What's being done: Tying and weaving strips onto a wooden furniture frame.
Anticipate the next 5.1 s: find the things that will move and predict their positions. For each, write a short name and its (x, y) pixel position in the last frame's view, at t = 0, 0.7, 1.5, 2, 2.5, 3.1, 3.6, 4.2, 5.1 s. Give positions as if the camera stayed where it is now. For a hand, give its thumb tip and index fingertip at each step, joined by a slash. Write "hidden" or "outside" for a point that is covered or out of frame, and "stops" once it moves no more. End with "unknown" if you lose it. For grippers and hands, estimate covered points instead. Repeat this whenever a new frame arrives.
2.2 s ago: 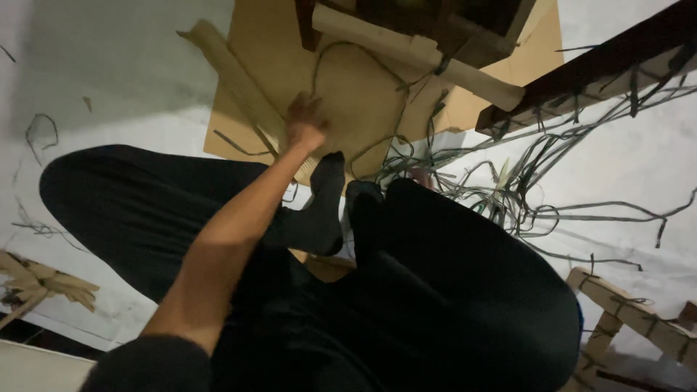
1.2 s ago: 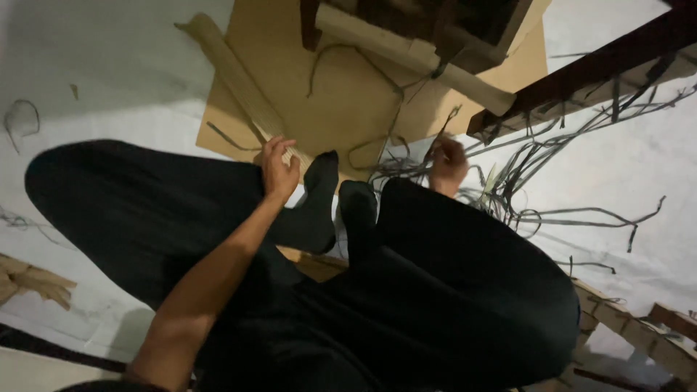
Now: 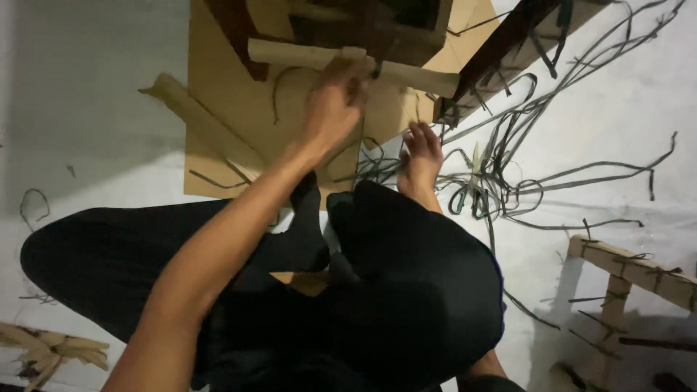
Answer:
short black tying strip: (417, 115) (402, 90) (411, 68) (412, 85) (411, 82) (408, 78) (401, 79) (410, 68) (398, 68)
left hand: (364, 88)/(365, 75) (423, 51)/(409, 45) (400, 92)/(406, 83) (419, 68)/(412, 59) (415, 73)/(410, 65) (406, 95)/(398, 99) (398, 91)/(396, 92) (391, 93)/(394, 90) (392, 71)/(390, 69)
right hand: (419, 130)/(422, 122) (408, 87)/(406, 79) (426, 25)/(426, 34) (411, 101)/(414, 86) (406, 103)/(396, 103) (406, 106)/(401, 109) (415, 87)/(409, 73) (420, 18)/(431, 13) (404, 66)/(406, 64)

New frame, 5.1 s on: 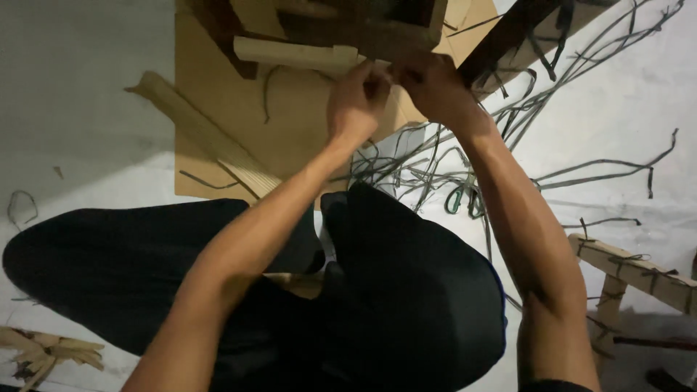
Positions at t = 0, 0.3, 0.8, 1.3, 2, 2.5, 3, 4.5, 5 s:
short black tying strip: hidden hidden hidden hidden hidden hidden hidden (445, 173) (427, 192)
left hand: (386, 79)/(384, 77) (389, 72)/(388, 64) (384, 83)/(395, 65) (379, 82)/(384, 69) (400, 72)/(396, 78) (392, 75)/(394, 79) (388, 102)/(390, 97) (288, 186)/(290, 182) (313, 173)/(313, 170)
right hand: (398, 74)/(401, 72) (398, 77)/(396, 72) (397, 68)/(397, 68) (399, 67)/(403, 67) (409, 78)/(404, 74) (412, 75)/(407, 68) (422, 52)/(436, 28) (452, 169)/(448, 170) (434, 187)/(433, 185)

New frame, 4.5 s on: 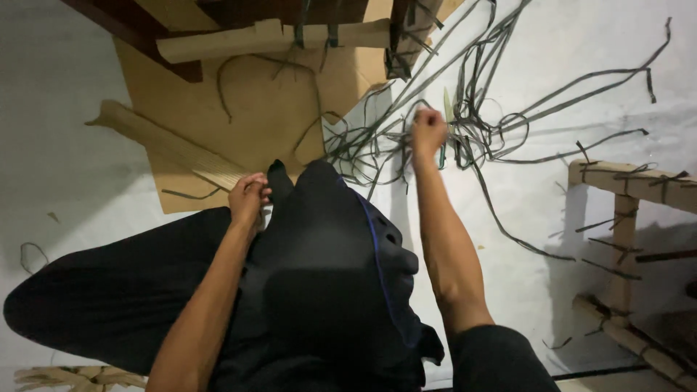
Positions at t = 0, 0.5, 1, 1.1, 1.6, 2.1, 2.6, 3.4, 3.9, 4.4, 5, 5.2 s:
short black tying strip: (418, 118) (400, 145) (354, 47) (355, 50) (363, 27) (370, 43) (367, 16) (364, 28) (354, 34) (362, 28) stops
left hand: (260, 180)/(262, 175) (275, 161)/(276, 157) outside outside (372, 2)/(366, 2) (366, 28)/(364, 19) (342, 46)/(358, 31) (360, 18)/(356, 20) outside (356, 30)/(349, 24) (356, 24)/(367, 18) (360, 28)/(354, 22)
right hand: (424, 110)/(421, 113) (406, 138)/(405, 135) (361, 55)/(356, 56) (361, 45)/(357, 44) (366, 59)/(365, 54) (374, 54)/(366, 64) outside (355, 54)/(352, 57) (355, 84)/(349, 85) (366, 39)/(372, 34) (359, 35)/(360, 28) (360, 43)/(364, 34)

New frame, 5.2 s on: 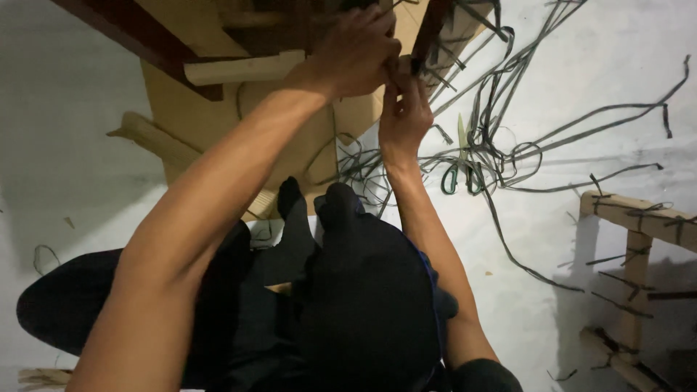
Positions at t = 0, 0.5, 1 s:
left hand: (392, 67)/(386, 62) (410, 65)/(382, 67) (380, 35)/(377, 39)
right hand: (392, 81)/(396, 73) (400, 84)/(405, 82) (389, 105)/(390, 110)

